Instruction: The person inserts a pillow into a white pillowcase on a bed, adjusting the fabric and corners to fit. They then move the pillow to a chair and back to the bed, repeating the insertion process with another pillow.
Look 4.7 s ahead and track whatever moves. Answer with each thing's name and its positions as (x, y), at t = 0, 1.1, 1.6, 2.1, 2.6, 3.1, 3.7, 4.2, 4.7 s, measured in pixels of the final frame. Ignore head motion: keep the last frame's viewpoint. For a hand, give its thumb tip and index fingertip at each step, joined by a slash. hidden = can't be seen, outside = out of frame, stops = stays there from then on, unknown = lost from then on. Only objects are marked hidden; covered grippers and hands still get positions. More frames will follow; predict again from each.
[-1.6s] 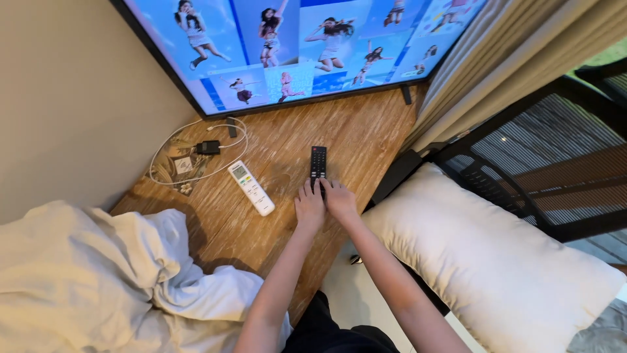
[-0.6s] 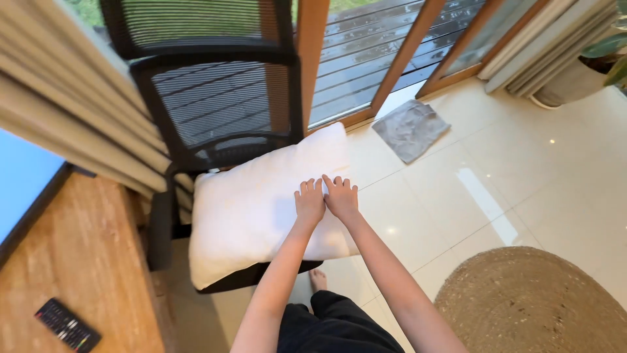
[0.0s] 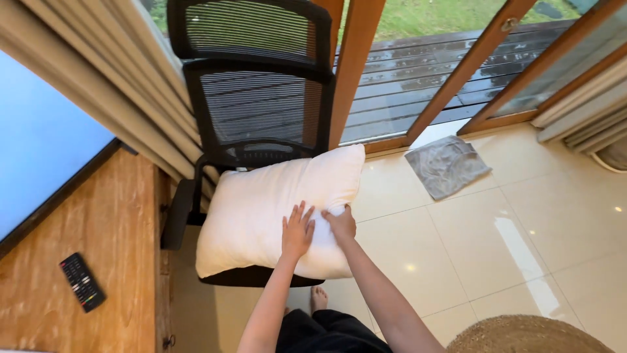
white pillow: (279, 214) (516, 319) outside outside outside outside outside outside outside
left hand: (314, 220)/(314, 207) (393, 247)/(377, 249) outside outside outside outside outside outside outside
right hand: (321, 209)/(346, 204) outside outside outside outside outside outside outside outside

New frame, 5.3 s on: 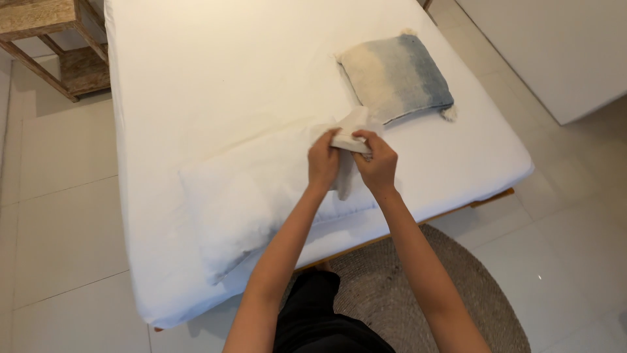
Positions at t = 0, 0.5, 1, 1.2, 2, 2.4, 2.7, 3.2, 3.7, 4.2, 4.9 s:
white pillow: (269, 191) (269, 191) (269, 191) (269, 191) (269, 191) (269, 191) (269, 191) (269, 191) (269, 191) (269, 191) (318, 183)
off-white pillowcase: (351, 145) (228, 231) (107, 269) (60, 284) (0, 234) outside (36, 118) (174, 120) (186, 111) (220, 111) (197, 107)
left hand: (334, 147)/(339, 126) (196, 181)/(192, 157) (68, 263)/(56, 240) outside outside outside outside/(9, 92) (160, 55)/(168, 68) (251, 126)/(269, 125) (280, 64)/(282, 71) (246, 64)/(248, 71)
right hand: (348, 147)/(354, 135) (266, 219)/(251, 192) (82, 249)/(58, 243) (18, 260)/outside (117, 162)/(114, 154) (71, 94)/(70, 71) (152, 85)/(150, 71) (296, 165)/(304, 159) (260, 138)/(268, 131) (254, 160)/(264, 156) (276, 202)/(274, 204)

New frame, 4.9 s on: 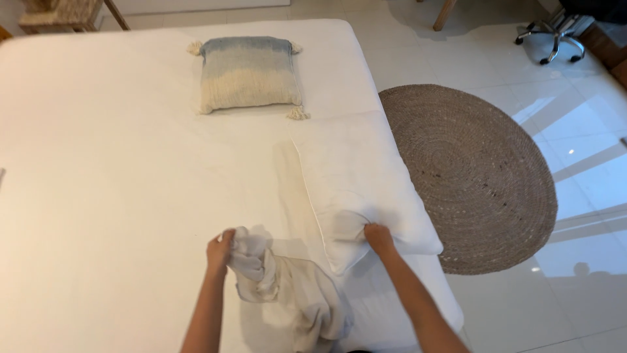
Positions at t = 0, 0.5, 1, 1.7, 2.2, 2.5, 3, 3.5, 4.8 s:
white pillow: (358, 186) (351, 209) (351, 295) (328, 330) (306, 310) (315, 310) (315, 298) (315, 283) (343, 257)
off-white pillowcase: (289, 284) (307, 298) (283, 240) (285, 243) (257, 255) (271, 270) (249, 278) (267, 230) (332, 199)
left hand: (235, 228)/(233, 232) (268, 229)/(265, 234) (313, 253)/(288, 240) (285, 266)/(280, 257) (245, 274)/(243, 264) (269, 287)/(256, 288) (179, 309)/(160, 316) (204, 281)/(206, 268) (303, 240)/(312, 231)
right hand: (369, 228)/(370, 230) (371, 237)/(375, 236) (353, 313)/(359, 282) (305, 330)/(321, 256) (278, 275)/(285, 264) (279, 270)/(285, 267) (323, 258)/(320, 242) (330, 216)/(338, 212) (367, 230)/(372, 231)

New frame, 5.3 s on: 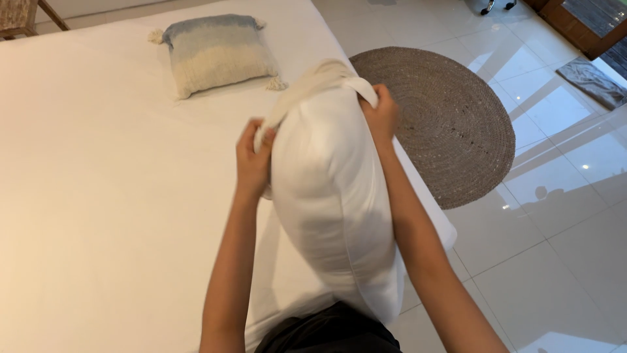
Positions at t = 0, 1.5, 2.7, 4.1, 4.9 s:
white pillow: (333, 191) (296, 235) (297, 227) (329, 220) (316, 227)
off-white pillowcase: (313, 83) (269, 168) (288, 156) (354, 167) (331, 175)
left hand: (270, 124)/(272, 122) (284, 222)/(285, 205) (252, 211)/(260, 203) (295, 160)/(293, 162) (299, 222)/(287, 202)
right hand: (358, 96)/(365, 93) (305, 147)/(305, 146) (360, 149)/(358, 154) (411, 206)/(410, 199) (372, 214)/(380, 197)

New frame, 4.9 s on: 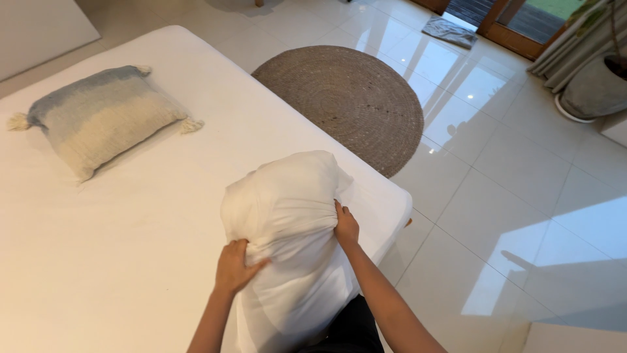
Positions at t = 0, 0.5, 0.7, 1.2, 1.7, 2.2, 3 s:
white pillow: (289, 255) (264, 264) (257, 259) (242, 266) (269, 263) (277, 278) (279, 286)
off-white pillowcase: (282, 199) (233, 213) (207, 221) (189, 234) (220, 177) (246, 206) (247, 220)
left hand: (271, 259)/(250, 245) (213, 265)/(208, 252) (249, 238)/(253, 222) (251, 275)/(241, 263) (233, 214)/(232, 189) (263, 238)/(252, 227) (282, 276)/(280, 243)
right hand: (335, 217)/(334, 198) (290, 228)/(284, 213) (260, 245)/(257, 238) (261, 257)/(275, 242) (250, 249)/(270, 232) (270, 254)/(287, 236) (278, 238)/(275, 237)

